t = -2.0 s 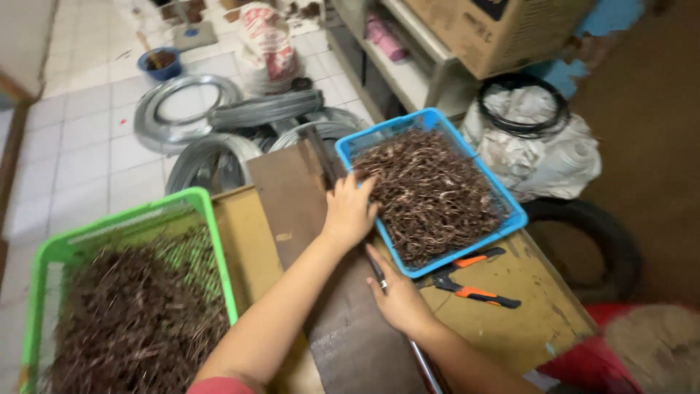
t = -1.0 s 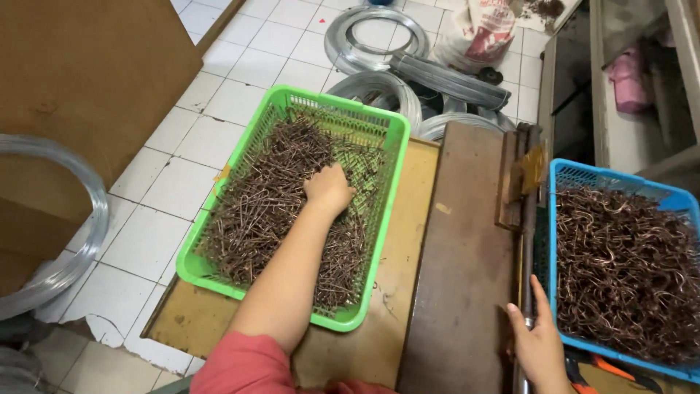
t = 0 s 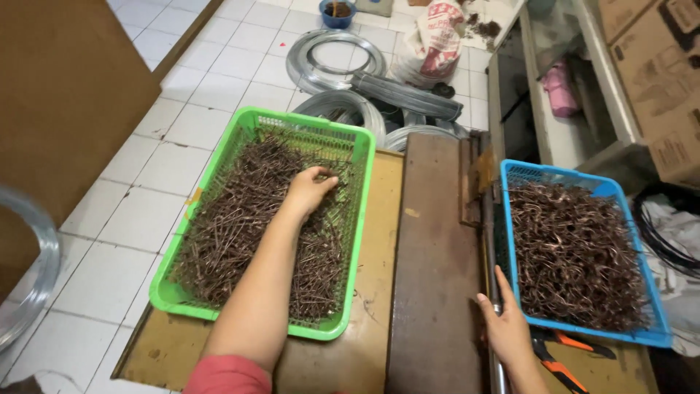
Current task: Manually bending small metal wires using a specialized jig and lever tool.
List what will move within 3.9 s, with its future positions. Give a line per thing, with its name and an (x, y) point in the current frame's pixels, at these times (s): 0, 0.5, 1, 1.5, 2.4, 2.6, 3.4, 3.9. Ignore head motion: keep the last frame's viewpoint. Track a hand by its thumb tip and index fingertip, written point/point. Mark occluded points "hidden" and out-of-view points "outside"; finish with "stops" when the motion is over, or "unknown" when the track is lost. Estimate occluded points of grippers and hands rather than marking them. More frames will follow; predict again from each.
long steel bending lever: (492, 276) (492, 279) (529, 255) (523, 259) (511, 271) (503, 273) (503, 271) (497, 274)
small copper-colored wire piece: (331, 177) (399, 170) (444, 173) (452, 181) (469, 187) (470, 188) (471, 185) (479, 184)
left hand: (336, 180)/(334, 176) (398, 170)/(401, 167) (439, 165)/(437, 165) (436, 173)/(432, 175) (468, 185)/(462, 186) (469, 183)/(463, 185) (468, 183)/(461, 182) (550, 266)/(565, 247)
right hand: (481, 295)/(499, 266) (480, 299)/(497, 266) (523, 273)/(542, 236) (517, 280)/(534, 242) (501, 291)/(520, 258) (495, 290)/(508, 259) (495, 286)/(507, 256) (489, 289)/(527, 283)

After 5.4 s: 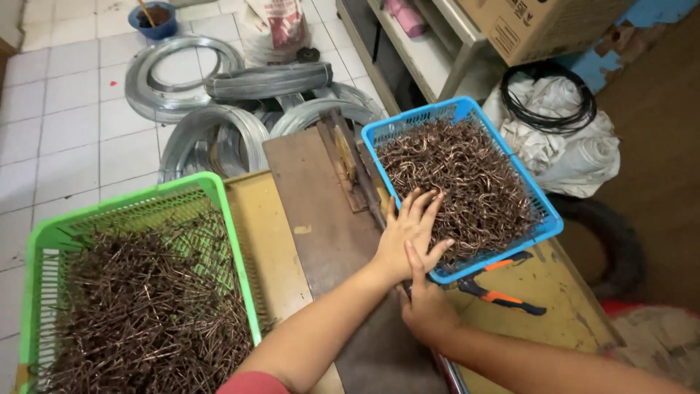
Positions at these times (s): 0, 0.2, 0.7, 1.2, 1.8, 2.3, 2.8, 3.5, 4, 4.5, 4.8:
long steel bending lever: (399, 263) (398, 263) (397, 263) (397, 265) (393, 261) (405, 247) (398, 260) (401, 260) (392, 256) (392, 247) (393, 264)
small copper-colored wire piece: (348, 173) (348, 173) (340, 170) (339, 172) (340, 172) (360, 202) (357, 199) (377, 209) hidden hidden hidden
left hand: (453, 240)/(443, 194) (434, 222)/(419, 188) (337, 175)/(337, 172) (336, 175)/(338, 173) (336, 174)/(339, 174) (354, 200)/(355, 202) (350, 202)/(356, 198) (371, 210)/(374, 209) (492, 209)/(490, 206) (501, 225)/(505, 213) (446, 239)/(445, 214)
right hand: (398, 288)/(410, 245) (399, 287)/(407, 240) (396, 289)/(397, 243) (391, 288)/(392, 243) (389, 292)/(409, 235) (405, 270)/(416, 218) (395, 285)/(411, 241) (397, 281)/(396, 242) (391, 280)/(394, 261) (398, 281)/(399, 255) (390, 284)/(393, 263)

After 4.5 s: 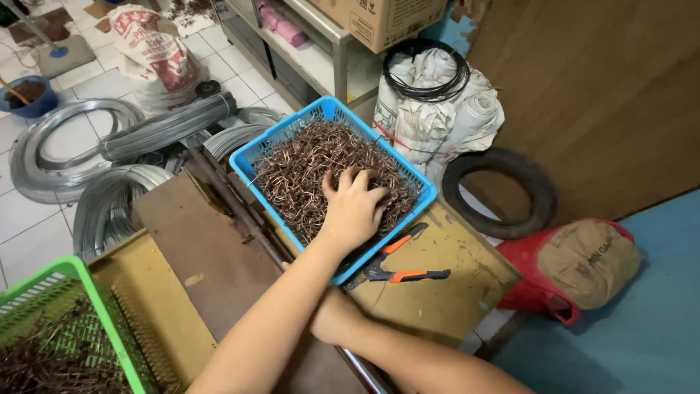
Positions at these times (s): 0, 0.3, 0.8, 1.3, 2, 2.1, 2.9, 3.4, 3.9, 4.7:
long steel bending lever: (284, 267) (292, 282) (294, 280) (292, 279) (289, 276) (289, 276) (288, 276) (291, 276) (292, 279) (276, 263)
small copper-colored wire piece: hidden hidden hidden hidden hidden hidden (74, 351) (93, 328) (129, 312) (217, 211)
left hand: (381, 210)/(383, 198) (322, 243)/(315, 220) (74, 354)/(40, 340) (89, 381)/(104, 373) (137, 393)/(130, 361) (145, 387)/(132, 362) (63, 347)/(69, 335) (83, 327)/(89, 326) (118, 334)/(127, 324) (208, 220)/(209, 224)
right hand: (298, 298)/(295, 272) (291, 304)/(294, 281) (295, 310)/(292, 266) (291, 306)/(290, 261) (291, 305)/(290, 259) (292, 306)/(289, 260) (290, 306)/(289, 258) (292, 305)/(288, 259) (294, 307)/(289, 261) (287, 300)/(272, 242)

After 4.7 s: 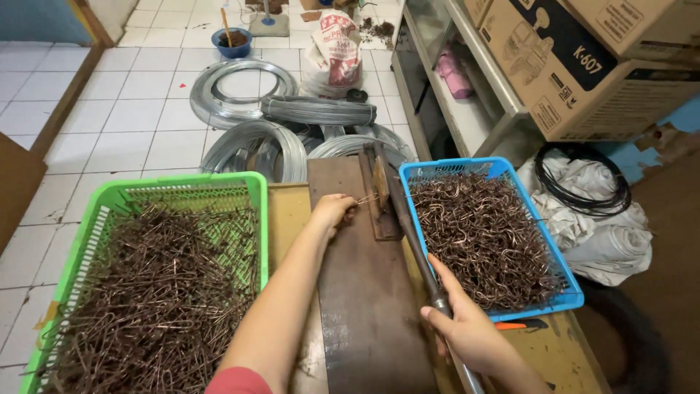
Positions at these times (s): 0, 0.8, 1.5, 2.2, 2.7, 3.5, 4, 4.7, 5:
long steel bending lever: (428, 274) (427, 279) (423, 291) (420, 292) (416, 297) (409, 295) stops
left hand: (355, 203)/(355, 206) (371, 199)/(368, 192) (374, 198)/(373, 194) (369, 201)/(369, 200) (462, 277)/(469, 251) (470, 300)/(478, 247) (470, 298)/(477, 247) (465, 288)/(474, 245) (464, 287)/(473, 246)
right hand: (424, 312)/(430, 254) (422, 308)/(430, 261) (415, 309)/(422, 271) (414, 312)/(418, 274) (408, 318)/(467, 276) (403, 320)/(431, 273) (405, 320)/(436, 277) (410, 320)/(437, 277) (407, 318)/(431, 286)

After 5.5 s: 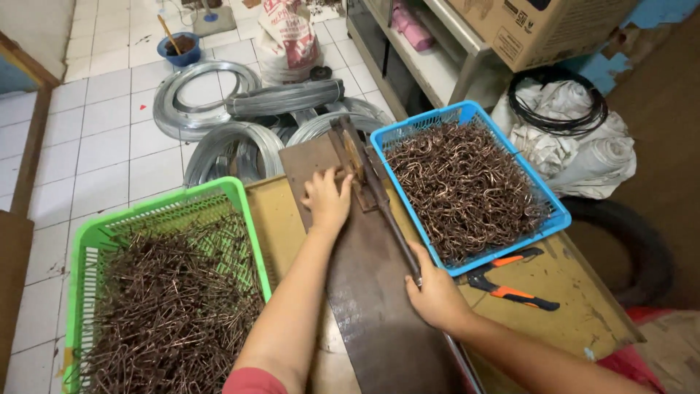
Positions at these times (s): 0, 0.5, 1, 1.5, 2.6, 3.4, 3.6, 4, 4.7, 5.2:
long steel bending lever: (409, 258) (407, 256) (409, 256) (407, 256) (419, 235) (408, 254) stops
small copper-colored wire piece: (349, 173) (342, 176) (344, 174) (348, 172) (369, 217) (375, 199) (376, 200) (381, 200) hidden hidden
left hand: (350, 176)/(340, 170) (339, 176)/(342, 177) (342, 176)/(341, 174) (343, 174)/(346, 171) (361, 218)/(365, 215) (369, 209)/(373, 201) (370, 210)/(373, 201) (378, 206)/(380, 201) (413, 175)/(412, 159) (324, 257)/(324, 243)
right hand: (410, 279)/(409, 242) (404, 278)/(405, 237) (406, 272)/(406, 240) (403, 272)/(403, 238) (420, 249)/(421, 206) (405, 275)/(411, 244) stops

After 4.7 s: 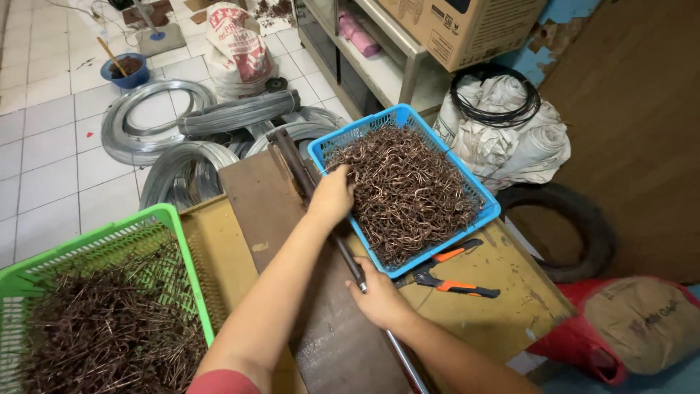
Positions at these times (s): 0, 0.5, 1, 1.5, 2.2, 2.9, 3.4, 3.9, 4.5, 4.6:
long steel bending lever: (351, 263) (357, 263) (365, 248) (363, 249) (356, 253) (358, 253) (356, 252) (355, 251) (354, 263) (350, 262)
small copper-colored wire piece: hidden hidden hidden hidden hidden hidden (145, 296) (112, 275) (167, 267) (179, 259)
left hand: (351, 185)/(350, 169) (264, 279)/(265, 264) (145, 325)/(148, 301) (163, 313)/(153, 291) (128, 330)/(134, 290) (143, 317)/(143, 301) (146, 296)/(150, 296) (102, 277)/(110, 263) (168, 264)/(166, 255) (179, 260)/(178, 251)
right hand: (348, 282)/(354, 260) (353, 283)/(362, 257) (366, 274)/(374, 254) (365, 274)/(371, 257) (356, 277)/(364, 262) (357, 277)/(364, 260) (357, 276)/(361, 259) (357, 276)/(362, 259) (349, 285)/(354, 248) (348, 289)/(355, 243)

